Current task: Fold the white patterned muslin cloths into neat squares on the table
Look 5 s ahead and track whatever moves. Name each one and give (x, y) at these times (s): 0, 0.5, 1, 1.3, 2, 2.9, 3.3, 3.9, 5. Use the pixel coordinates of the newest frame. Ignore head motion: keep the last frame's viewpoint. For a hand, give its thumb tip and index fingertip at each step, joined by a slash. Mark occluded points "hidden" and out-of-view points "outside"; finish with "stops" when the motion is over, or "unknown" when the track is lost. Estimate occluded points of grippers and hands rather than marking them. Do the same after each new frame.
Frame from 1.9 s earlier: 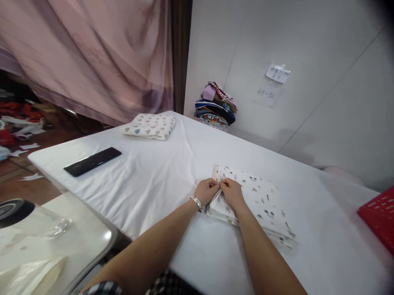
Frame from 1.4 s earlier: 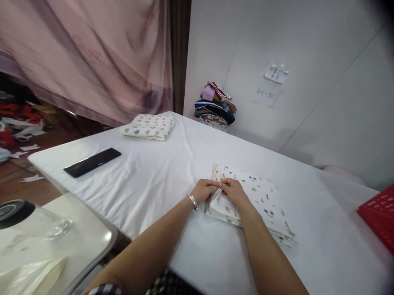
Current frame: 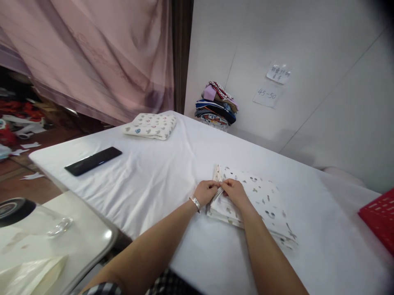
right hand: (222, 183)/(221, 188) (223, 182)/(223, 188) (225, 183)/(224, 188) (225, 183)/(225, 189) (226, 184)/(226, 189) (223, 183)/(224, 190) (225, 184)/(225, 190) (227, 185)/(228, 190) (226, 191)/(218, 190)

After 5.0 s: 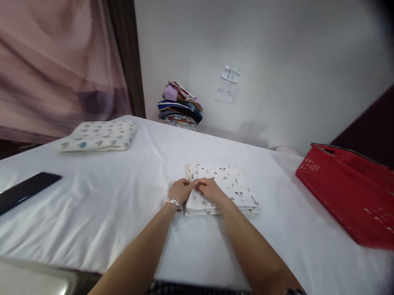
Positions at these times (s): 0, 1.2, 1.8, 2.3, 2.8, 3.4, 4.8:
right hand: (200, 187)/(194, 189) (198, 173)/(201, 164) (198, 176)/(198, 171) (194, 181)/(195, 178) (194, 186)/(194, 180) stops

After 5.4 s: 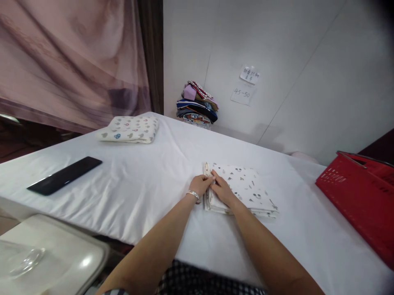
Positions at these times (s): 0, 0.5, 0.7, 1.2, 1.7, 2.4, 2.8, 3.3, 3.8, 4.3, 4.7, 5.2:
left hand: (213, 178)/(210, 185) (209, 183)/(208, 185) (209, 183)/(208, 185) (208, 182)/(207, 184) (208, 183)/(207, 183) (207, 183)/(207, 185) (208, 183)/(207, 184) (213, 167)/(207, 172) (208, 167)/(204, 170) (228, 191)/(224, 179) (220, 189)/(217, 178) (213, 196)/(209, 182)
right hand: (212, 184)/(211, 171) (208, 197)/(211, 181) (208, 221)/(210, 198) (210, 232)/(211, 202) (230, 198)/(229, 186) (247, 200)/(248, 191) (258, 194)/(259, 186) (256, 198)/(257, 189) (257, 197)/(257, 189) (257, 197)/(256, 189) (264, 197)/(261, 190) (272, 200)/(268, 192)

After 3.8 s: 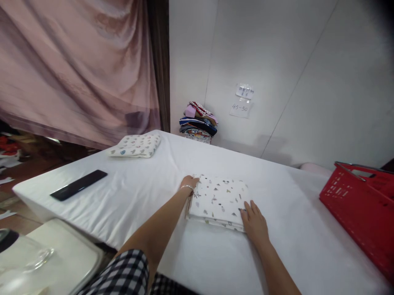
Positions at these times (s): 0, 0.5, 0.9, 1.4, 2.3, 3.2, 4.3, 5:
white patterned muslin cloth: (220, 201) (220, 199) (221, 200) (223, 201) (223, 197) (223, 197) (223, 231) (224, 231)
left hand: (198, 180)/(194, 182) (212, 204)/(210, 191) (204, 201)/(204, 191) (195, 207)/(193, 194) (189, 221)/(205, 206) (193, 220)/(201, 204) (196, 196)/(192, 194) (196, 206)/(192, 194)
right hand: (243, 211)/(245, 203) (242, 211)/(245, 203) (249, 211)/(249, 204) (255, 214)/(257, 206) (262, 214)/(258, 201) (255, 206)/(254, 196) (241, 192)/(242, 189) (242, 191)/(243, 195)

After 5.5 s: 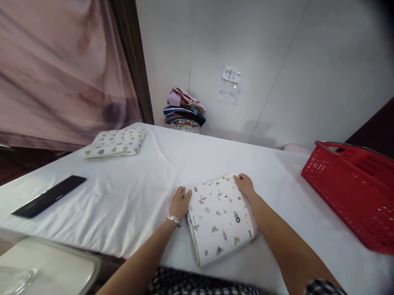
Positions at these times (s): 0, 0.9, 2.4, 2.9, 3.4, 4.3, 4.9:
left hand: (190, 191)/(188, 193) (190, 191)/(188, 186) (188, 190)/(188, 192) (187, 191)/(189, 192) (187, 191)/(188, 193) (188, 191)/(188, 194) (191, 190)/(190, 184)
right hand: (236, 176)/(237, 181) (234, 179)/(231, 177) (232, 174)/(231, 175) (233, 174)/(235, 177) (228, 176)/(226, 173) (221, 178)/(219, 179) (219, 178)/(218, 181)

